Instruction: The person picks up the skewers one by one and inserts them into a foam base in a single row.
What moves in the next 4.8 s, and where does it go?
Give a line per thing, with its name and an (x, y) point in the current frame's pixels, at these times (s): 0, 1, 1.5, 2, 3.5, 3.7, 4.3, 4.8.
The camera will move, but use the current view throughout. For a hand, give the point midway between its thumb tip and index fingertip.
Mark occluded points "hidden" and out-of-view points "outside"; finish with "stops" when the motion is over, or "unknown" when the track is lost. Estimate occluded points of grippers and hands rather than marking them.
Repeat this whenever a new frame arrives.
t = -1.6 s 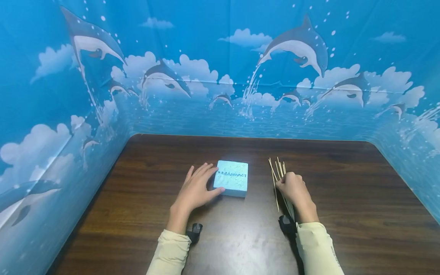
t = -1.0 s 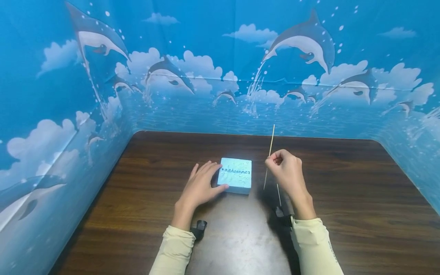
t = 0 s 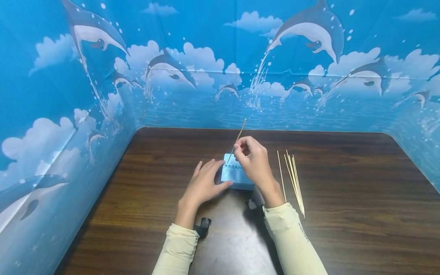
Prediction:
thin bamboo skewer: (236, 142) (229, 149) stops
thin bamboo skewer: (282, 176) (282, 176) (282, 176) (282, 176) (282, 172) (280, 165) (261, 141) (246, 143)
right hand: (231, 147) (225, 157) (237, 158) (274, 157) (278, 168) (277, 165) (258, 144) (242, 145)

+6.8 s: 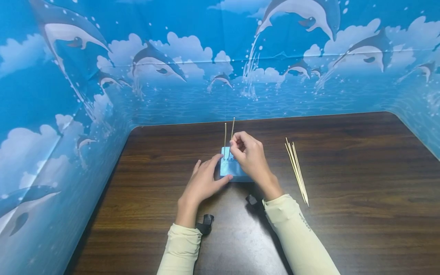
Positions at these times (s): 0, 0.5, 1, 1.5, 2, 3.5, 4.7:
thin bamboo skewer: hidden hidden hidden hidden hidden (276, 139) (240, 134)
right hand: (229, 143) (228, 148) (265, 144) (295, 160) (290, 163) (274, 144) (236, 139)

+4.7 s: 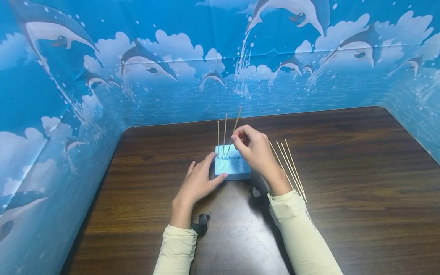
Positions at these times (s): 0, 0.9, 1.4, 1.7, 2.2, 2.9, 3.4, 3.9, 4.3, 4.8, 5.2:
thin bamboo skewer: (234, 132) (230, 136) (224, 134) stops
thin bamboo skewer: (283, 167) (283, 167) (283, 167) (283, 167) (283, 167) (282, 167) (278, 154) (263, 131) (243, 130) (236, 134) (232, 136)
right hand: (229, 137) (226, 143) (226, 148) (233, 148) (280, 153) (278, 162) (275, 154) (262, 132) (240, 132) (234, 135) (231, 139)

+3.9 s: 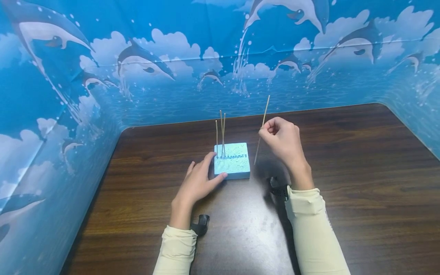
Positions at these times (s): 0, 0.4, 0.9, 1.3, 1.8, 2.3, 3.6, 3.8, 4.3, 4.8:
thin bamboo skewer: (262, 130) (241, 129) (234, 134) (231, 136) (230, 136) (226, 136) stops
thin bamboo skewer: (292, 170) (292, 170) (292, 170) (292, 170) (292, 170) hidden (285, 160) (281, 153) (255, 130) (241, 129)
right hand: (260, 131) (238, 131) (232, 135) (229, 139) (227, 140) (244, 142) (280, 156) (276, 149) (252, 129) (237, 129)

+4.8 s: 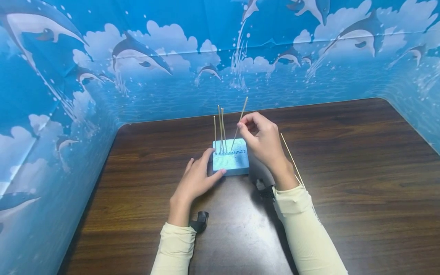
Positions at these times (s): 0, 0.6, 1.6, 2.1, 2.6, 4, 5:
thin bamboo skewer: (239, 125) (237, 127) (228, 132) stops
thin bamboo skewer: (294, 163) (294, 163) (294, 163) (294, 163) (295, 163) (246, 124) (240, 126)
right hand: (235, 124) (234, 125) (235, 141) (286, 144) (285, 154) (243, 122) (238, 126)

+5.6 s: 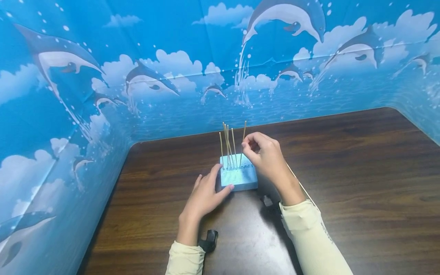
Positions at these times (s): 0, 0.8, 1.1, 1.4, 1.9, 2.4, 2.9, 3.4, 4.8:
thin bamboo skewer: (299, 182) (299, 182) (299, 182) (299, 182) (299, 182) (298, 177) (290, 154) (262, 141) (249, 146)
right hand: (241, 145) (238, 148) (245, 146) (269, 142) (279, 156) (282, 165) (284, 139) (265, 132) (249, 136)

